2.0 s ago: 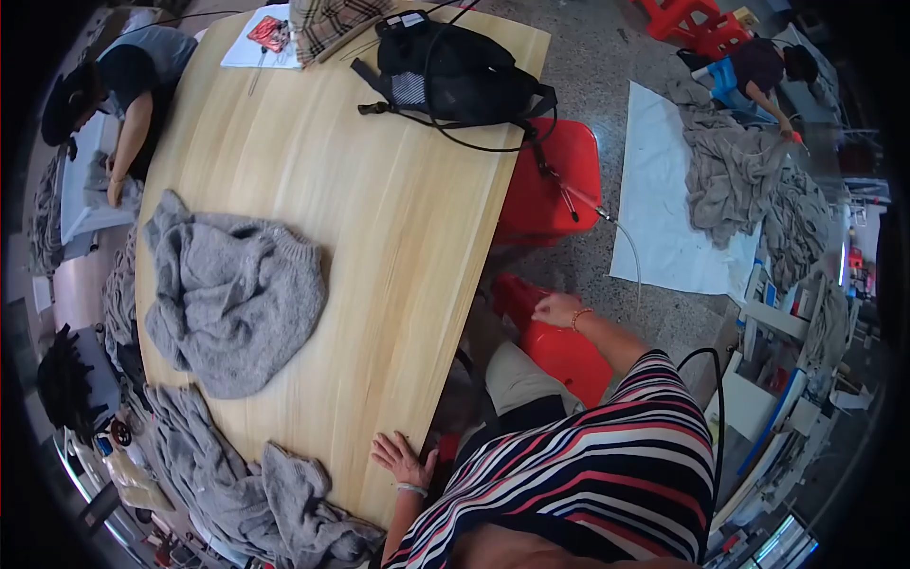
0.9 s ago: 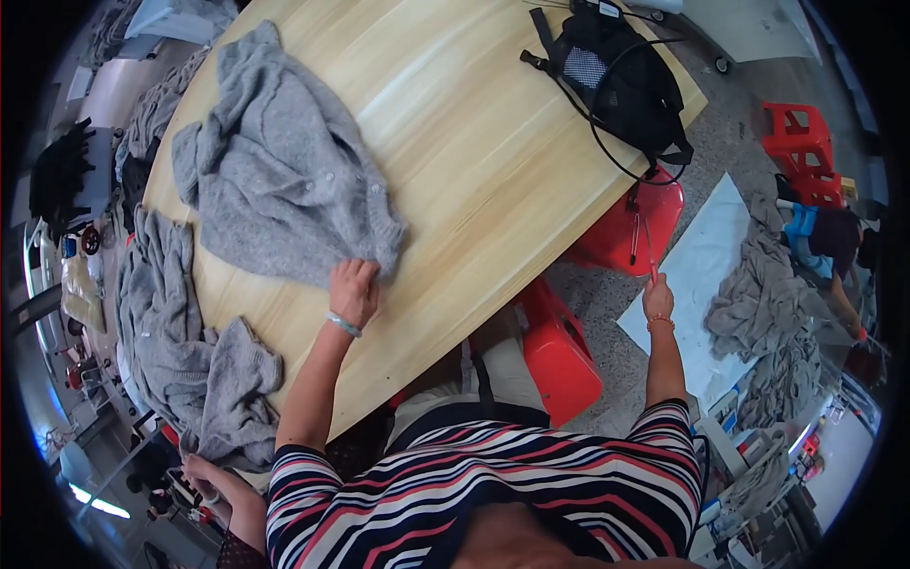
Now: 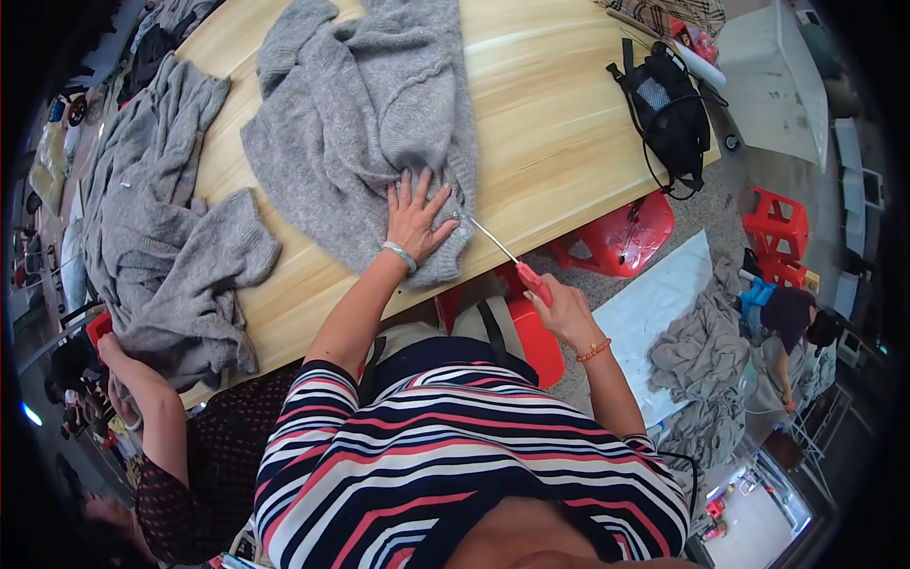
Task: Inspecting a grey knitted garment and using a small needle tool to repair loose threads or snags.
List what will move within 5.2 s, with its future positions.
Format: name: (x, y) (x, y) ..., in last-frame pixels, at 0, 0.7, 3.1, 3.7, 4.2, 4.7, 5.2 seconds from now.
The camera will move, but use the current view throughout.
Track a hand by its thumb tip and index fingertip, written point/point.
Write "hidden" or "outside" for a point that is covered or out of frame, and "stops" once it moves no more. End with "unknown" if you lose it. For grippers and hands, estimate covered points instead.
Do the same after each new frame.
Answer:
grey knitted cardigan: (367, 135) (369, 134) (333, 142) (335, 146) (338, 147) stops
red-handled air blow gun: (529, 277) (526, 275) (552, 244) (531, 249) (492, 256) (500, 253) (460, 252)
left hand: (454, 223)/(448, 187) (446, 219)/(449, 201) (431, 252)/(438, 238) (374, 160)/(362, 152) (400, 152)/(361, 148) (372, 172)/(369, 161) (376, 189)/(375, 177)
right hand: (531, 294)/(539, 283) (525, 295)/(533, 279) (550, 263)/(555, 252) (529, 265)/(534, 250) (494, 276)/(500, 262) (504, 270)/(509, 257) (473, 265)/(482, 256)

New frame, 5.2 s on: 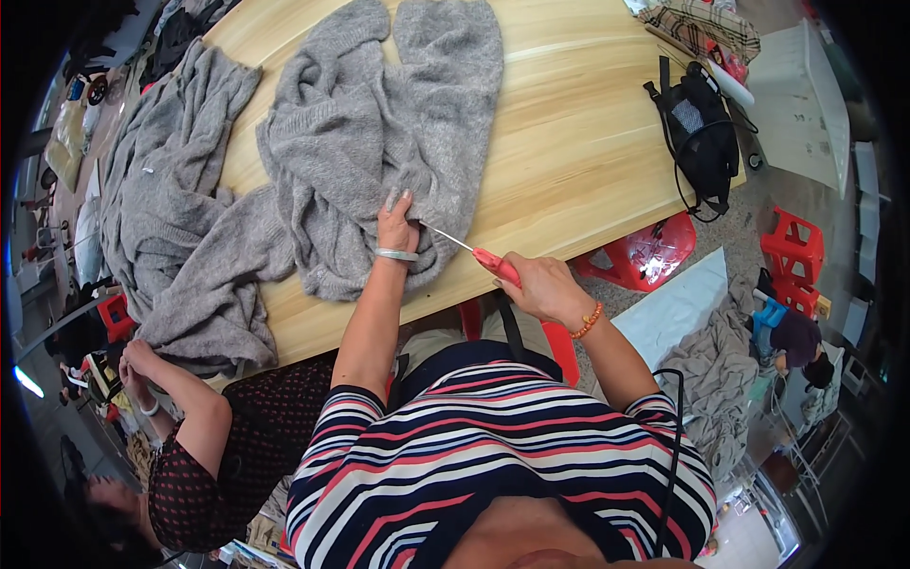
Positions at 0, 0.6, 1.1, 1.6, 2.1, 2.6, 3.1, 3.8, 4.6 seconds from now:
grey knitted cardigan: (377, 149) (381, 145) (375, 148) (374, 152) (370, 147) (375, 150) (395, 148) (396, 176) (431, 172)
red-handled air blow gun: (492, 263) (503, 257) (476, 235) (468, 231) (480, 226) (482, 209) (491, 240) (638, 364) (662, 269)
left hand: (409, 192)/(408, 180) (401, 179)/(372, 164) (401, 175)/(398, 178) (401, 184)/(398, 183) (386, 128)/(374, 124) (387, 146)/(390, 147) (407, 156)/(400, 152) (426, 178)/(424, 163) (436, 213)/(439, 191)
right hand: (504, 277)/(514, 268) (508, 275)/(515, 265) (483, 255)/(494, 246) (478, 248)/(489, 242) (487, 243)/(493, 232) (488, 228)/(500, 223) (497, 266)/(505, 261) (639, 379)/(641, 376) (666, 281)/(665, 281)

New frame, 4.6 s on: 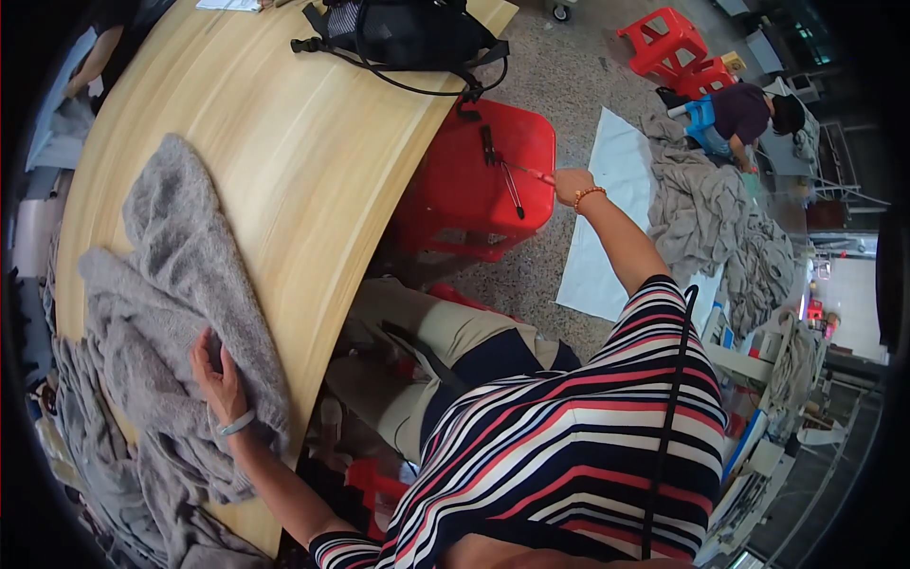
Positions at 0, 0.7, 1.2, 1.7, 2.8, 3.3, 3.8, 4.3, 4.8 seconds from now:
grey knitted cardigan: (185, 320) (187, 357) (190, 390) (194, 377) (198, 377) (231, 330) (221, 321) (224, 324) (230, 329)
red-handled air blow gun: (542, 176) (515, 177) hidden hidden hidden hidden hidden hidden hidden
left hand: (223, 351)/(208, 329) (275, 427)/(237, 433) (306, 428)/(286, 417) (286, 452)/(247, 455) (243, 472)/(234, 477) (221, 456)/(213, 460) (204, 459)/(201, 465) (218, 452)/(211, 456) (208, 435)/(200, 437)
right hand: (558, 182)/(558, 183) (509, 176)/(513, 153) (357, 190)/(340, 175) (191, 228)/(168, 213) (119, 363)/(109, 355) (159, 217)/(153, 219) (117, 148)/(125, 131) (188, 146)/(187, 138) (158, 272)/(151, 262)

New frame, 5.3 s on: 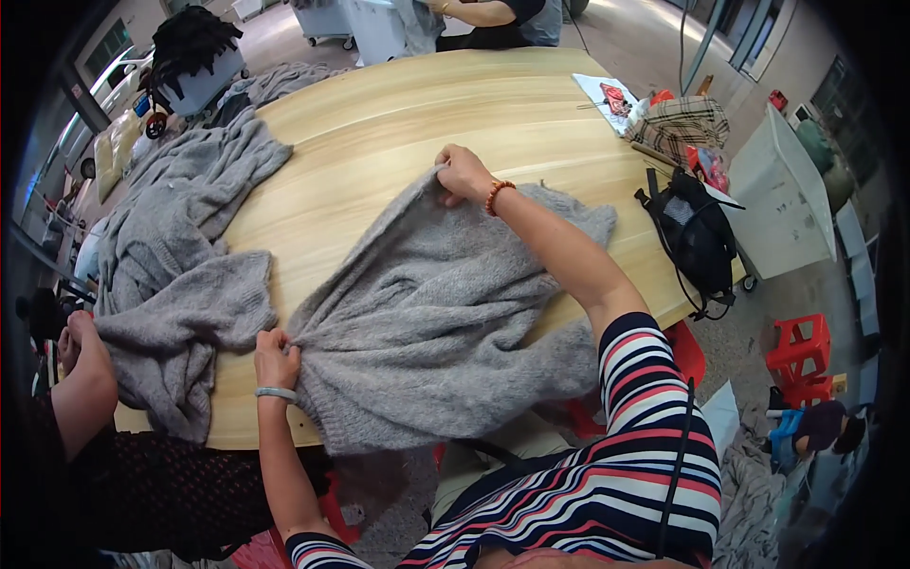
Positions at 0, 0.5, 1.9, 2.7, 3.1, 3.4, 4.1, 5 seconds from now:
grey knitted cardigan: (434, 320) (448, 302) (454, 312) (466, 317) (444, 288) (442, 290) (453, 311) (447, 307)
metal wire-loop needle tool: hidden hidden hidden hidden hidden (646, 391) (638, 398) (367, 361)
left hand: (291, 345)/(285, 341) (327, 316)/(322, 303) (347, 343)/(319, 316) (328, 358)/(327, 352) (317, 335)/(315, 332) (311, 335)/(306, 331) (333, 341)/(329, 334) (349, 358)/(343, 350)
right hand: (445, 169)/(441, 167) (509, 116)/(513, 112) (437, 335)/(438, 313) (615, 248)/(614, 232) (659, 396)/(657, 409) (641, 397)/(649, 397) (639, 399)/(636, 400) (394, 367)/(368, 351)

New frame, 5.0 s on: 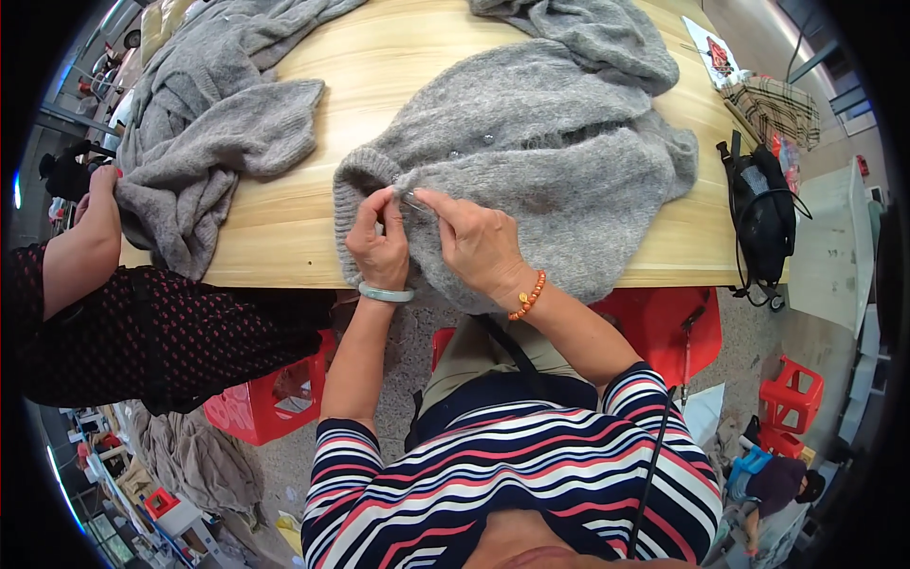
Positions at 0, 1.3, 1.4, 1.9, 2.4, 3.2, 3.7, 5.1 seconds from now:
grey knitted cardigan: (519, 171) (517, 165) (516, 165) (515, 165) (516, 169) (520, 170) (542, 172) (521, 186)
metal wire-loop needle tool: (417, 203) (420, 181) (419, 184) (423, 188) (425, 188) (445, 209) (428, 218) (448, 229)
left hand: (393, 201)/(389, 190) (393, 180)/(400, 184) (393, 182)/(400, 187) (397, 183)/(402, 191) (395, 186)/(400, 200) (416, 204)/(413, 192) (406, 211)/(402, 205) (425, 213)/(418, 208)
right hand: (445, 218)/(422, 192) (451, 202)/(432, 171) (450, 204)/(430, 173) (453, 210)/(428, 180) (458, 205)/(432, 175) (469, 220)/(460, 177) (449, 226)/(446, 217) (475, 239)/(462, 226)

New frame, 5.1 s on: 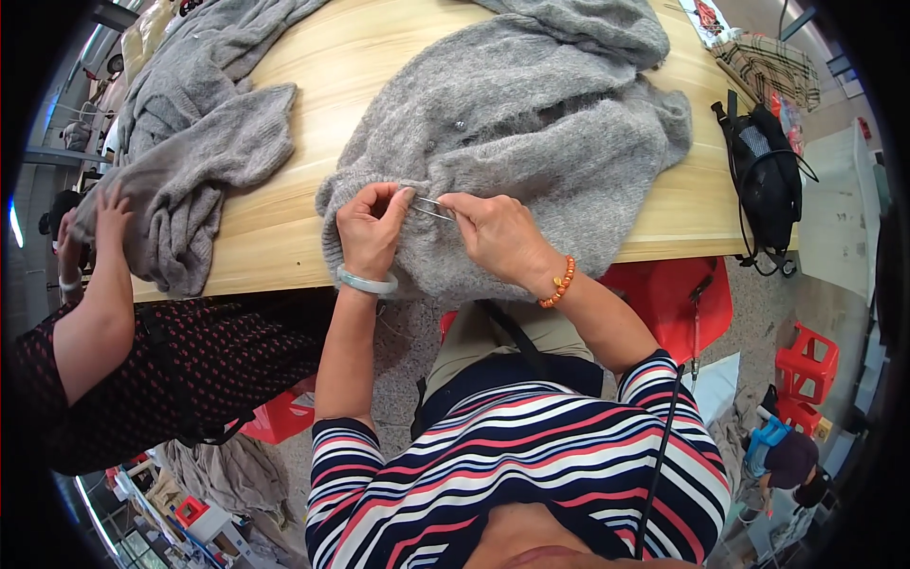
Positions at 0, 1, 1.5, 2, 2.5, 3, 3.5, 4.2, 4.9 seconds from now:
metal wire-loop needle tool: (431, 208) (413, 201) (465, 133) (406, 162) (414, 167) (407, 166) (416, 161) (426, 168) (440, 215)
left hand: (407, 193)/(401, 189) (387, 201)/(391, 184) (359, 217)/(356, 201) (407, 205)/(395, 183) (415, 219)/(403, 206) (419, 221)/(411, 212) (417, 199)/(416, 194) (420, 209)/(418, 208) (414, 214)/(412, 195)
right hand: (460, 215)/(446, 203) (436, 209)/(429, 213) (462, 151)/(472, 137) (428, 182)/(421, 168) (427, 195)/(427, 195) (422, 196)/(431, 210) (426, 191)/(431, 201) (435, 191)/(436, 193) (465, 235)/(452, 188)

